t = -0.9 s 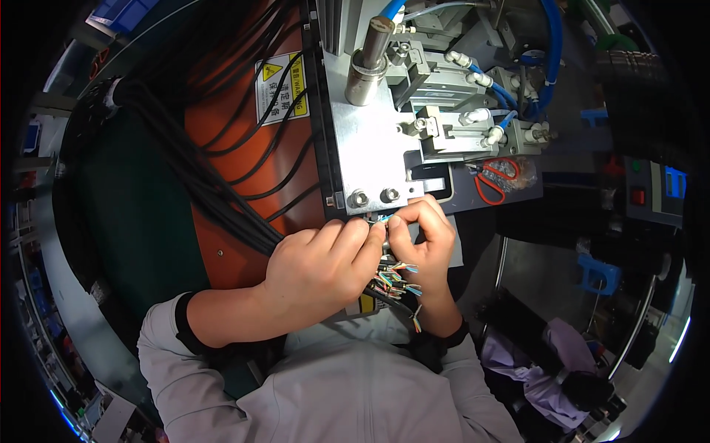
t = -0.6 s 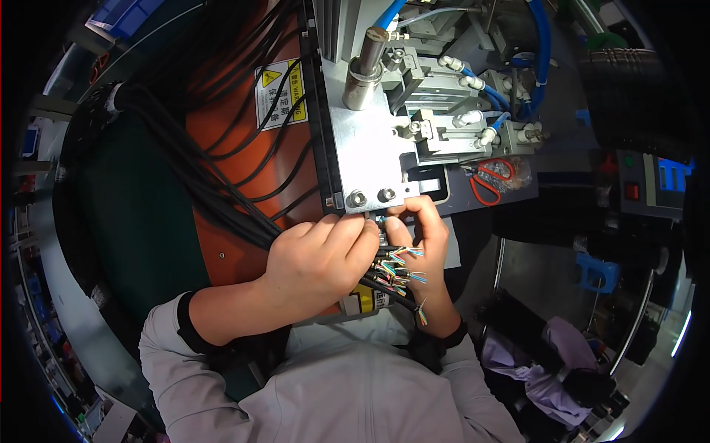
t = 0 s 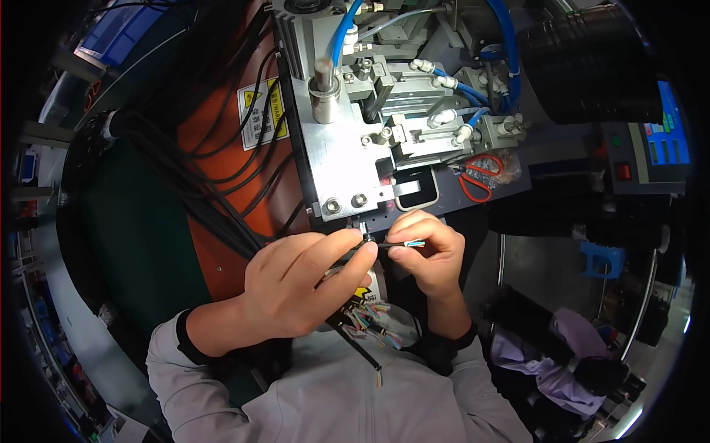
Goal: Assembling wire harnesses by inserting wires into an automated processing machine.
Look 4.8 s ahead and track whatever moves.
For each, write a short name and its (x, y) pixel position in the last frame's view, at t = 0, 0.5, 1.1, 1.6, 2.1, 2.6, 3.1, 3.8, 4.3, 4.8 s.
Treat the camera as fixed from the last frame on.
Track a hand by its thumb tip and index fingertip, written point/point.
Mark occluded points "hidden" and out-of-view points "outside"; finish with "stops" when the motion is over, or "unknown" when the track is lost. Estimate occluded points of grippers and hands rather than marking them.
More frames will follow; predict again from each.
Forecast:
bundle of black cables with colored wire ends: (227, 226) (226, 225) (227, 226) (227, 227) (228, 225) (232, 230) (232, 232) (224, 229) (216, 218) (213, 211)
left hand: (362, 268)/(363, 242) (355, 263)/(350, 245) (352, 268)/(350, 249) (348, 271)/(345, 241) (347, 275)/(349, 241) (343, 264)/(365, 240) (342, 251)/(356, 231) (330, 261)/(338, 240) (352, 268)/(367, 248) (338, 290)/(335, 275)
right hand: (382, 255)/(389, 236) (366, 258)/(384, 225) (362, 274)/(372, 251) (370, 254)/(381, 242) (377, 246)/(390, 238) (382, 229)/(390, 229) (374, 224)/(380, 227) (369, 227)/(377, 221) (369, 273)/(376, 260) (371, 261)/(389, 240)

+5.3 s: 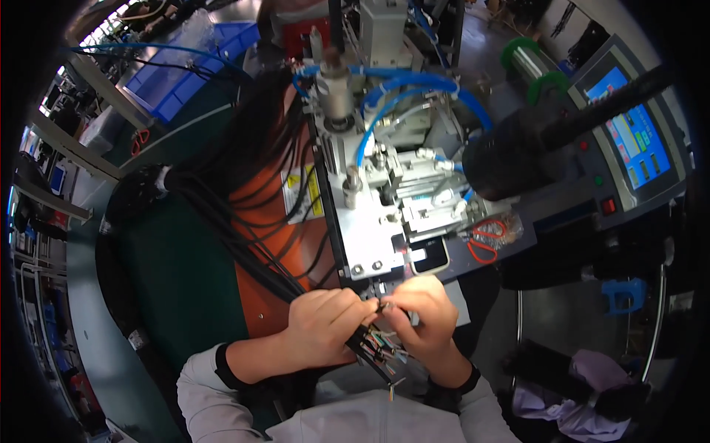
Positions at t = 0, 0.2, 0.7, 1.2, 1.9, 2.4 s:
bundle of black cables with colored wire ends: (262, 269) (264, 268) (272, 279) (273, 287) (271, 283) (272, 281)
left hand: (373, 319)/(371, 303) (371, 313)/(365, 305) (367, 314)/(373, 298) (367, 306)/(379, 289) (361, 310)/(375, 291) (364, 303)/(374, 289)
right hand: (383, 301)/(389, 293) (380, 303)/(385, 291) (391, 313)/(399, 306) (392, 288)/(398, 291) (392, 284)/(396, 284) (391, 282)/(393, 284)

